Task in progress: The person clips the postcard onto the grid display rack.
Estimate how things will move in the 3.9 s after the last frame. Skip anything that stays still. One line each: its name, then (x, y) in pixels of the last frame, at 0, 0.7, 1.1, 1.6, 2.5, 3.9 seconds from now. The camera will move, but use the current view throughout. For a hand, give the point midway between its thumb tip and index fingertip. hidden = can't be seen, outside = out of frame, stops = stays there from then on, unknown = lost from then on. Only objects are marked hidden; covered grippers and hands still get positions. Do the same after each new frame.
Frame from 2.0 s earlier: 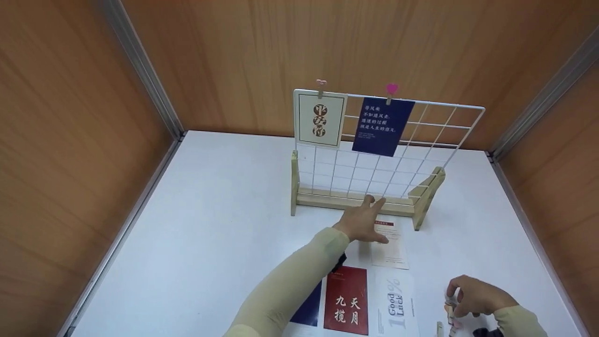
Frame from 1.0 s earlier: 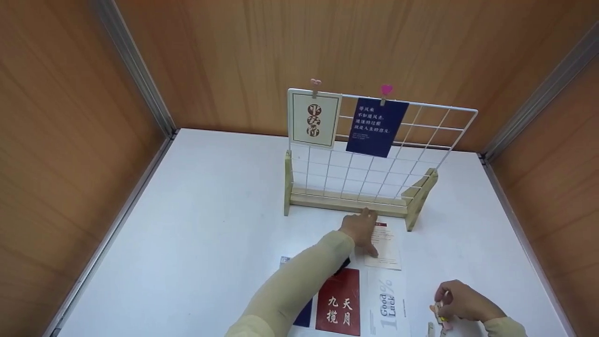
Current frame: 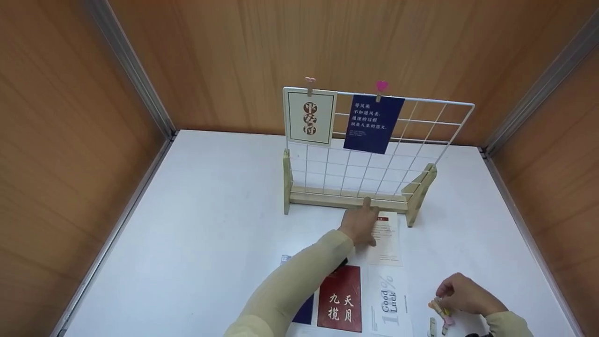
cream postcard with red header: (382, 239) (385, 237) (387, 233) (387, 232) (387, 232) (400, 209)
wooden clip with yellow heart: (440, 302) (441, 298) (441, 282) (439, 274) (433, 268) (438, 265)
left hand: (372, 227) (372, 216) (373, 213) (374, 210) (376, 211) (393, 195)
right hand: (436, 302) (436, 292) (434, 280) (431, 272) (424, 260) (431, 258)

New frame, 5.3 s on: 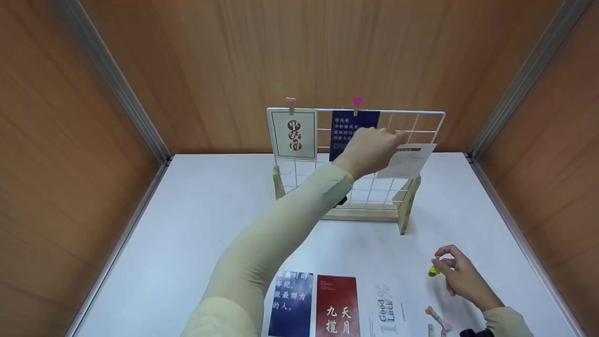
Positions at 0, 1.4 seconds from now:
cream postcard with red header: (405, 161) (412, 137)
left hand: (396, 144) (405, 112)
right hand: (429, 257) (426, 271)

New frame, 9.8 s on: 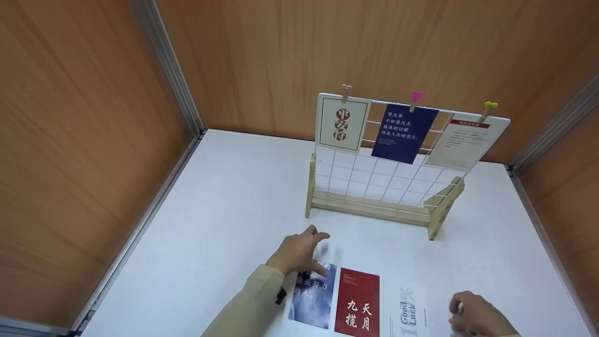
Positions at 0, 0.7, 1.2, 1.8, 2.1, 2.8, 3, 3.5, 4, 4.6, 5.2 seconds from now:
navy postcard with large white characters: (314, 294) (314, 294) (313, 293) (313, 292) (313, 292) (312, 287) (310, 282) (314, 261) (322, 239) (324, 215) (331, 194)
wooden clip with peach heart: (457, 325) (456, 318) (455, 314) (444, 304) (444, 301) (445, 303) (444, 301) (445, 303) (445, 304) (449, 306) (455, 313)
left hand: (325, 255) (320, 272) (317, 275) (315, 274) (313, 271) (306, 265) (302, 257) (306, 236) (311, 221) (314, 200) (320, 183)
right hand: (445, 318) (446, 320) (446, 310) (441, 303) (442, 300) (444, 301) (444, 299) (444, 300) (445, 301) (448, 303) (453, 308)

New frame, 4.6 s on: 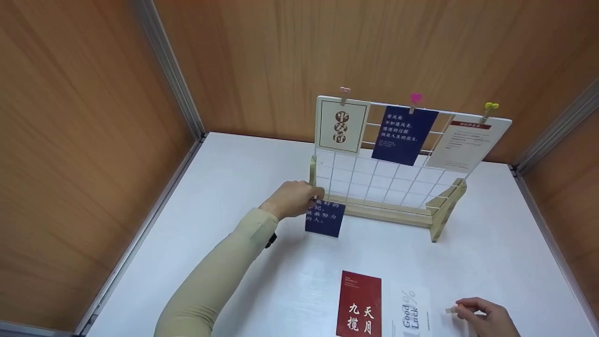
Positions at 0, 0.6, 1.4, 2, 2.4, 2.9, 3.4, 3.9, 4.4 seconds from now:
navy postcard with large white characters: (325, 218) (331, 197) (333, 188) stops
wooden clip with peach heart: (452, 310) (458, 316) (457, 318) (454, 316) (446, 306) (412, 253) (372, 195) (350, 172) (338, 169)
left hand: (315, 202) (320, 185) (321, 172) (320, 165) stops
right hand: (452, 306) (457, 312) (457, 314) (453, 311) (444, 301) (409, 248) (371, 195) (346, 173) (337, 169)

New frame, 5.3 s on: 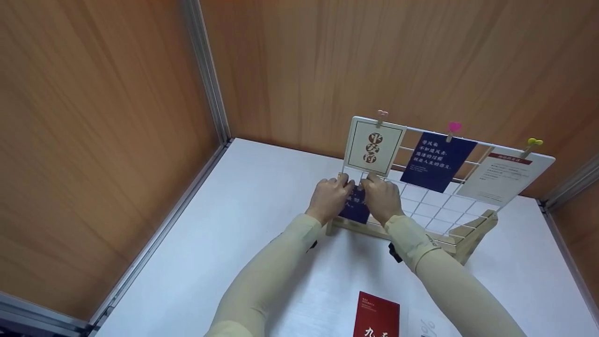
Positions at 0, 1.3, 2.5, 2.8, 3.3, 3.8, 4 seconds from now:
left hand: (346, 185) (346, 184) (348, 186) (352, 195) (360, 215) (363, 248) (365, 262)
right hand: (360, 185) (363, 185) (383, 204) (398, 212) (428, 242) (449, 271) (457, 286)

